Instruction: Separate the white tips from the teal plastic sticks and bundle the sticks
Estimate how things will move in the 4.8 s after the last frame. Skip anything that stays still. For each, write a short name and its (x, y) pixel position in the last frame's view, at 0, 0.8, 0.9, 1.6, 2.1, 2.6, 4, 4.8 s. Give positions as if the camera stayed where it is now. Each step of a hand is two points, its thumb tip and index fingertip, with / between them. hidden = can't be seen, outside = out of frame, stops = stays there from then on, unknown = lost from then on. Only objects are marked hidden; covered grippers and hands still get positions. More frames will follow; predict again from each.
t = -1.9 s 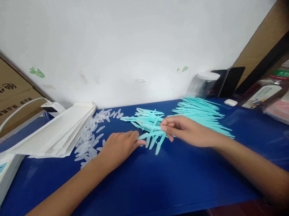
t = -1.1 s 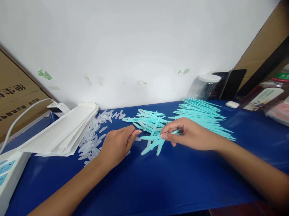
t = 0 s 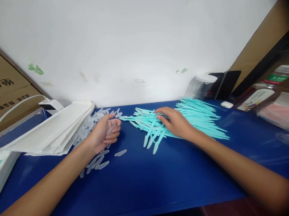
bunch of teal plastic sticks: hidden hidden hidden (190, 112) (184, 110) (168, 115) (159, 126) (158, 127)
handful of translucent white tips: hidden hidden hidden hidden (116, 129) (122, 130) (123, 129) (123, 131)
left hand: (117, 115)/(118, 125) (126, 158)/(117, 141) (131, 149)/(120, 139) (130, 134)/(123, 142) (127, 123)/(117, 135) (133, 128)/(129, 137) (134, 124)/(124, 139) (137, 127)/(128, 142)
right hand: (158, 116)/(154, 115) (186, 110)/(188, 104) (187, 116)/(188, 104) (184, 120)/(192, 119) (183, 114)/(188, 115) (171, 119)/(174, 120) (164, 131)/(169, 131) (163, 132)/(167, 132)

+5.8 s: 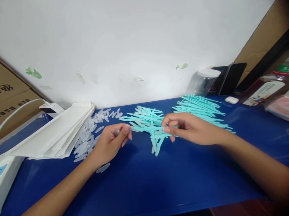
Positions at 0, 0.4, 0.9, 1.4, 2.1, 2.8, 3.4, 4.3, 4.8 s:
bunch of teal plastic sticks: (156, 130) (155, 132) (155, 123) (153, 128) (153, 134) (148, 135) (155, 119) hidden hidden
handful of translucent white tips: (118, 132) (120, 134) (131, 142) (130, 140) (128, 141) (130, 140) (122, 140) (122, 140) hidden
left hand: (130, 124)/(129, 140) (133, 126)/(133, 141) (139, 130)/(147, 141) (143, 138)/(147, 137) (145, 138)/(135, 150) (148, 137)/(137, 151) (126, 118)/(132, 134) (131, 128)/(135, 131) (135, 128)/(142, 138)
right hand: (163, 133)/(166, 134) (159, 136)/(164, 137) (160, 127)/(164, 129) (159, 131)/(163, 132) (159, 137)/(159, 138) (152, 138)/(154, 141) (160, 120)/(156, 120) (197, 131)/(199, 123) (192, 111)/(194, 108)

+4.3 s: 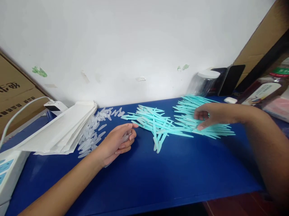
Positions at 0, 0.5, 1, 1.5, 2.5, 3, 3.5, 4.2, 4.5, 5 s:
bunch of teal plastic sticks: hidden (195, 106) (181, 104) (170, 122) (162, 127) (158, 129) (158, 125) (159, 128) stops
handful of translucent white tips: (126, 137) hidden hidden hidden (128, 133) (128, 137) (131, 141) (132, 141) (131, 139) (128, 135)
left hand: (135, 126)/(138, 129) (139, 126)/(145, 136) (140, 129)/(145, 130) (143, 130)/(143, 140) (141, 127)/(138, 131) (145, 131)/(137, 139) (139, 122)/(144, 137) (139, 125)/(140, 132) (140, 124)/(135, 128) (136, 122)/(138, 128)
right hand: (198, 130)/(199, 123) (193, 111)/(195, 108) (180, 108)/(185, 112) (172, 129)/(180, 133) (167, 134)/(174, 137) (160, 132)/(169, 139) (160, 130)/(166, 135) (161, 133)/(172, 138) (161, 132)/(170, 138) (161, 133)/(168, 139)

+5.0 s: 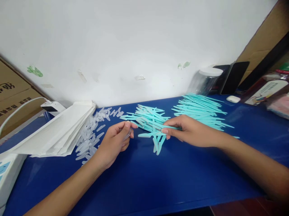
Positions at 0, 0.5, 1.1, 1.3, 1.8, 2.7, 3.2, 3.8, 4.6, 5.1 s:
bunch of teal plastic sticks: (159, 130) (158, 137) (160, 154) (159, 155) (159, 150) (156, 149) (153, 147) (153, 145) stops
handful of translucent white tips: (126, 136) (125, 132) (138, 144) (140, 144) (140, 144) (141, 146) (141, 144) (136, 140) stops
left hand: (134, 122)/(137, 129) (142, 128)/(134, 128) (138, 127)/(138, 130) (141, 128)/(140, 131) (141, 128)/(140, 130) (141, 127)/(142, 129) (139, 128)/(139, 128) (149, 135)/(144, 131) (146, 134)/(142, 131) (144, 133)/(144, 132)
right hand: (161, 133)/(168, 140) (162, 136)/(168, 145) (157, 153)/(164, 152) (154, 155)/(163, 154) (154, 148)/(161, 147) (153, 146)/(161, 148) (152, 146)/(156, 147) (153, 141)/(153, 144) stops

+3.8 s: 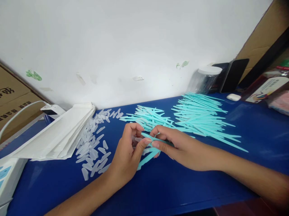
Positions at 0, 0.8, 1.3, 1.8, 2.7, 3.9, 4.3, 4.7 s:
bunch of teal plastic sticks: (152, 147) (154, 146) (153, 146) (151, 148) (154, 141) (158, 143) (159, 144) (159, 149)
left hand: (148, 137)/(143, 133) (145, 136)/(141, 133) (143, 134)/(143, 134) (143, 134)/(145, 130) (136, 125)/(135, 142) (146, 137)/(147, 153) (143, 138)/(141, 151) (150, 146)/(147, 161)
right hand: (151, 143)/(152, 145) (153, 142)/(153, 145) (152, 143)/(152, 145) (150, 146)/(149, 149) (151, 140)/(155, 141) (159, 135)/(154, 139) (159, 138)/(154, 139) (159, 142)/(153, 143)

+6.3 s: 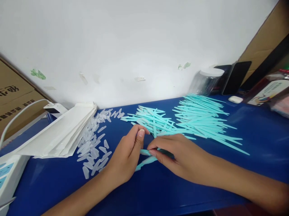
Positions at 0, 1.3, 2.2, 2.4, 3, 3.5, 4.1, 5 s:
bunch of teal plastic sticks: (150, 156) (163, 120) (155, 117) hidden hidden hidden hidden hidden
handful of translucent white tips: hidden hidden hidden (126, 147) (133, 160) hidden hidden hidden
translucent white tip: hidden hidden hidden hidden hidden (145, 139) (143, 134) (143, 131)
left hand: (145, 131)/(149, 136) (115, 114)/(121, 118) (122, 117)/(127, 128) (125, 118)/(144, 136) (134, 129)/(146, 155) (145, 136)/(145, 147) (143, 134)/(142, 137) (142, 131)/(142, 136)
right hand: (153, 153)/(150, 157) (161, 111)/(169, 123) (158, 116)/(160, 119) (148, 135)/(143, 130) (137, 162)/(138, 163) (146, 136)/(150, 141) (146, 132)/(150, 140) (145, 133)/(145, 140)

